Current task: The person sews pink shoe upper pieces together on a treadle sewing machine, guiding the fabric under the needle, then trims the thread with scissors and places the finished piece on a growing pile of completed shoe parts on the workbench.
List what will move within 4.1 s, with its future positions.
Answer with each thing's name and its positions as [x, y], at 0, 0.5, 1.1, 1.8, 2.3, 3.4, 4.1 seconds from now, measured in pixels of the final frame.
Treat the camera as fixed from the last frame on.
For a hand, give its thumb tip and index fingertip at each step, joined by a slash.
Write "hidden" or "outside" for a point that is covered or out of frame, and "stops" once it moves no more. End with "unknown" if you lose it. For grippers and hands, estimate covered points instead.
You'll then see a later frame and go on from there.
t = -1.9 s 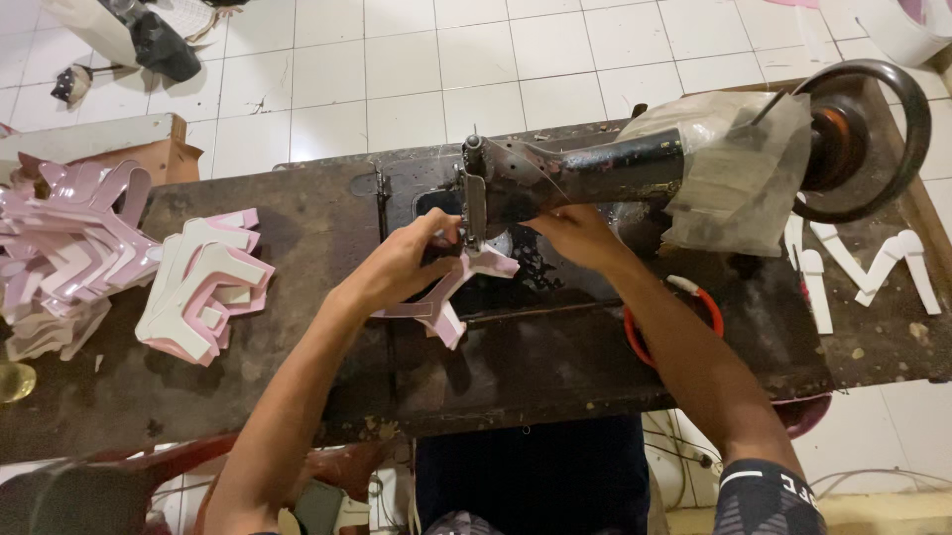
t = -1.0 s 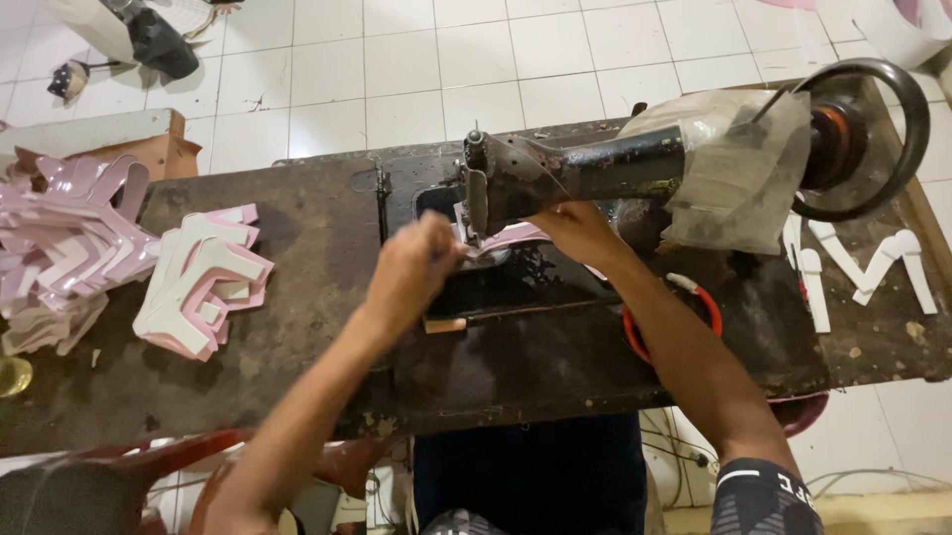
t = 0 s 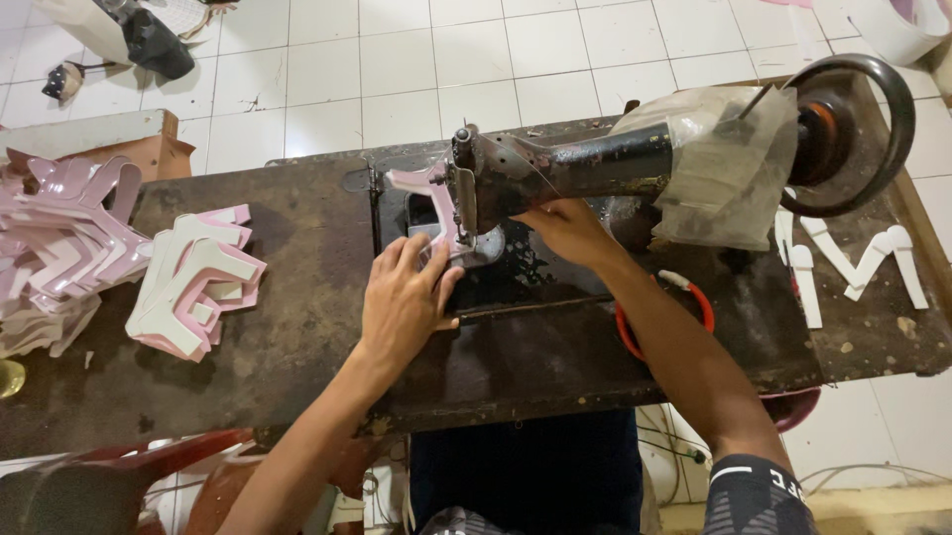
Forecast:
pink Y-shaped shoe upper piece: [442, 208] [389, 258] [392, 252] [394, 210] stops
pink Y-shaped shoe upper piece: hidden hidden hidden hidden hidden [453, 454] [345, 370]
left hand: [458, 274]/[442, 244] [482, 286]/[466, 270] [482, 274]/[452, 254] [465, 259]/[442, 245] [357, 282]/[337, 257] [395, 462]/[419, 446] [291, 374]/[306, 355]
right hand: [516, 214]/[536, 237] [513, 212]/[530, 234] [516, 214]/[512, 218] [849, 105]/[880, 76] [734, 194]/[756, 166] [447, 394]/[442, 390] [398, 410]/[400, 347]

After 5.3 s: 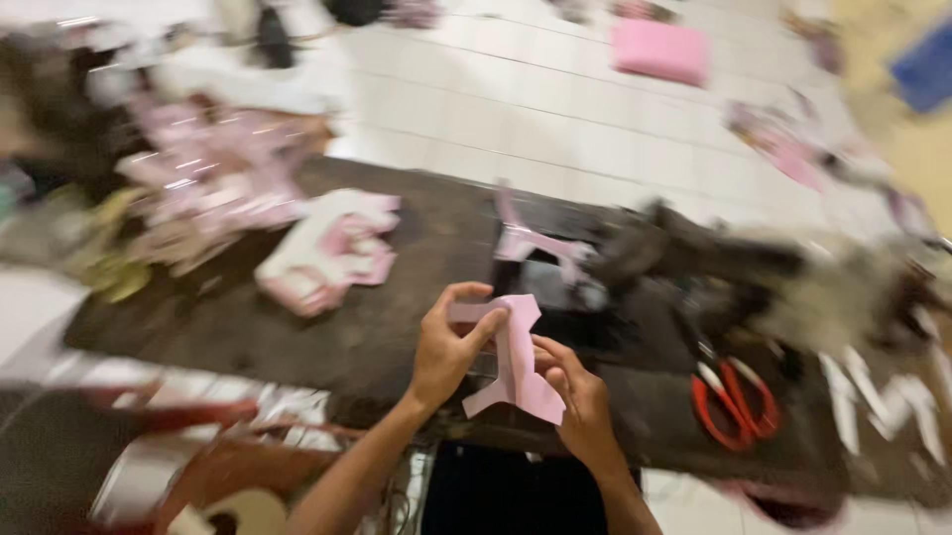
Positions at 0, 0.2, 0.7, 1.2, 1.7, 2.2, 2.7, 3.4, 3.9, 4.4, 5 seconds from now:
pink Y-shaped shoe upper piece: [515, 354] [610, 379] [652, 399] [667, 403] [666, 405] [750, 426] [760, 422] [759, 430] [756, 424] [800, 434] [831, 446]
small pink and white strap: [845, 365] [845, 365] [845, 365] [845, 365] [845, 365] [892, 368] [849, 349] [858, 352] stops
small pink and white strap: hidden hidden [912, 411] [912, 411] [912, 411] [912, 411] [912, 411] [912, 411] outside outside outside
small red pointed tool: hidden hidden [836, 409] [836, 409] [836, 409] [836, 409] [836, 409] [836, 409] [836, 409] [836, 409] [861, 415]
left hand: [498, 313]/[489, 292] [585, 344]/[576, 339] [631, 367]/[618, 367] [642, 370]/[630, 361] [635, 368]/[626, 361] [728, 390]/[721, 382] [740, 386]/[731, 381] [741, 394]/[731, 389] [733, 391]/[727, 384] [773, 398]/[766, 394] [806, 413]/[801, 408]
right hand: [552, 367]/[538, 339] [652, 388]/[620, 361] [689, 411]/[686, 391] [693, 428]/[699, 399] [699, 429]/[703, 404] outside [908, 338]/[904, 334] [890, 337]/[904, 338] outside [947, 437]/outside [910, 425]/[913, 428]

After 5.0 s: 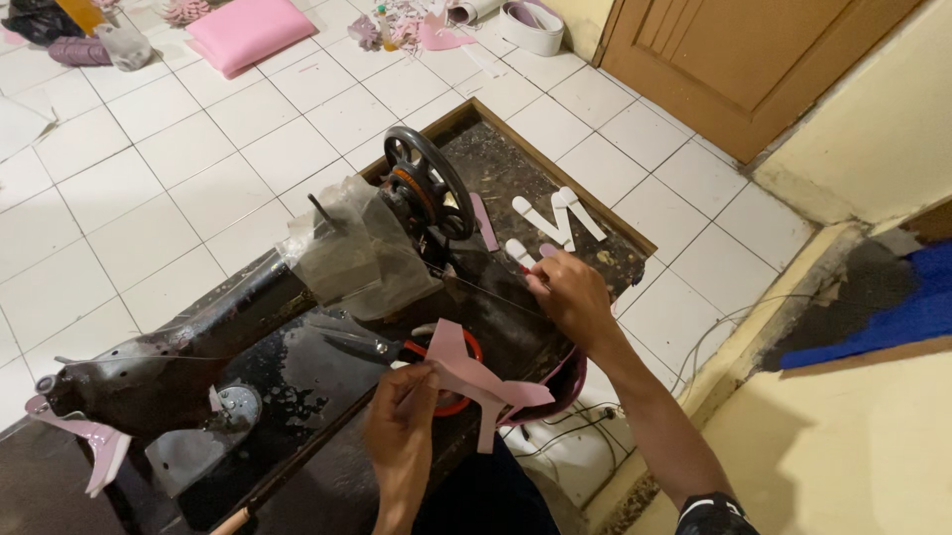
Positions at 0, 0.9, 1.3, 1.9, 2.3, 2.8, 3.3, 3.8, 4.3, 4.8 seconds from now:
small pink and white strap: [522, 257] [522, 257] [518, 259] [524, 279] stops
small pink and white strap: [537, 220] [537, 220] [537, 220] [534, 216] [545, 235] [535, 225] [539, 245] [539, 245] [539, 245] [538, 253]
small pink and white strap: [549, 253] [549, 253] [549, 253] [549, 253] [549, 253] [549, 253] [549, 253] [549, 253] [519, 259] [533, 275]
small pink and white strap: [582, 214] [582, 214] [582, 214] [582, 214] [582, 214] [582, 214] [572, 219] [556, 222] stops
small red pointed tool: [528, 272] [456, 125] stops
right hand: [528, 277]/[536, 273] [544, 267]/[548, 256] [531, 277]/[531, 268] [543, 233]/[553, 221] [560, 243]/[556, 231] [532, 233]/[531, 214] [578, 235]/[583, 216] [558, 249]/[563, 236] [525, 275]/[535, 268] [550, 264]/[561, 259]

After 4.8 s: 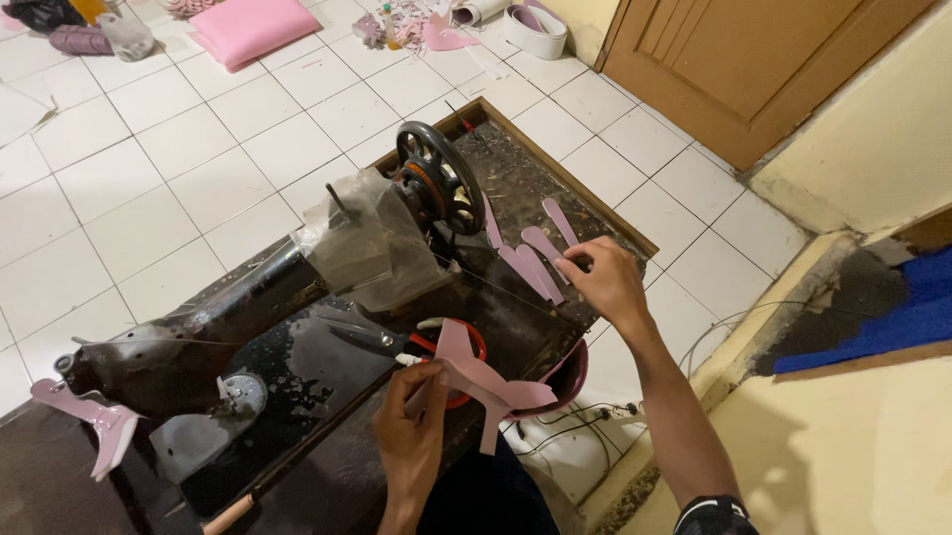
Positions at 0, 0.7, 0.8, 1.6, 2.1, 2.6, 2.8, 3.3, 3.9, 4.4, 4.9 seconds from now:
pink Y-shaped shoe upper piece: [478, 376] [232, 522] outside outside outside outside [269, 500] [275, 471] [256, 448] [251, 441] [256, 423]
red-handled scissors: [412, 343] [412, 343] [412, 343] [412, 343] [412, 343] [412, 343] [412, 343] [412, 343] [412, 343] [412, 343] [387, 368]
left hand: [441, 377]/[440, 370] outside outside outside outside outside outside [201, 533]/[190, 514] [188, 493]/[175, 480] [184, 484]/[166, 475] [174, 461]/[167, 450]
right hand: [556, 260]/[567, 256] [266, 532]/[268, 497] outside outside outside outside/[273, 528] [224, 503]/[235, 475] [224, 447]/[218, 432] [199, 363]/[178, 334] [294, 413]/[287, 372] [365, 412]/[356, 358]

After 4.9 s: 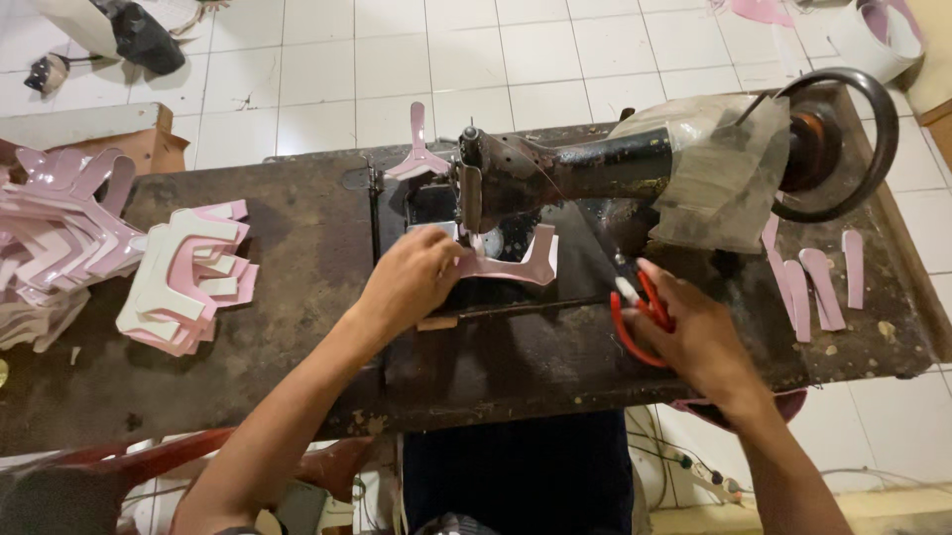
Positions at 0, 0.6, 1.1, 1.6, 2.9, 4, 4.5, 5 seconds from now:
pink Y-shaped shoe upper piece: [419, 156] [417, 132] [379, 136] [284, 273] hidden hidden hidden hidden
pink Y-shaped shoe upper piece: [506, 267] [495, 269] [495, 269] [495, 269] [475, 267] [507, 242] [511, 253] [502, 268]
red-handled scissors: [637, 291] [567, 264] [611, 266] [650, 283] stops
left hand: [455, 257]/[455, 246] [458, 176]/[462, 143] [400, 151]/[393, 139] [216, 380]/[203, 372] [188, 355]/[156, 347] [490, 266]/[486, 241] [496, 280]/[499, 263] [492, 292]/[495, 265]
right hand: [626, 316]/[642, 266] [542, 288]/[566, 254] [581, 301]/[595, 269] [290, 357]/[274, 337] [445, 325]/[446, 299] [502, 251]/[504, 239] [510, 266]/[508, 252] [520, 211]/[524, 217]

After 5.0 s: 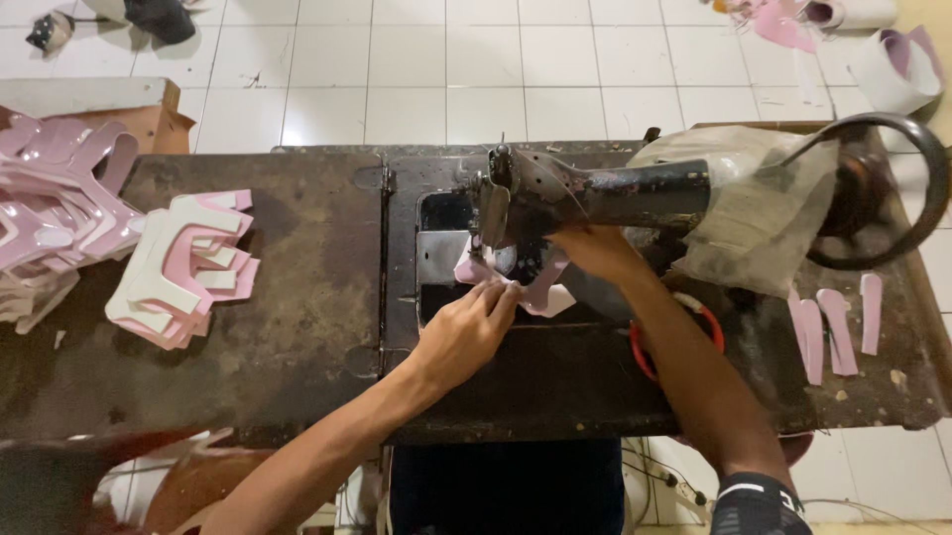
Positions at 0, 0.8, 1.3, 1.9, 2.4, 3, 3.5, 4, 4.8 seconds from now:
pink Y-shaped shoe upper piece: [513, 282] [510, 290] [498, 295] [495, 285] [496, 273] [491, 268] [471, 253] [456, 226] [432, 268]
left hand: [505, 313]/[511, 285] [493, 309]/[504, 285] [472, 312]/[480, 279] [483, 317]/[492, 293] [482, 305]/[507, 275] [489, 291]/[487, 275] [479, 269]/[478, 235] [471, 270]/[469, 242] [490, 287]/[474, 259]
right hand: [539, 228]/[542, 234] [539, 240]/[536, 241] [523, 322]/[540, 298] [528, 317]/[524, 301] [531, 304]/[526, 288] [519, 316]/[504, 292] [529, 228]/[527, 211] [530, 234]/[527, 237] [532, 239]/[533, 249]

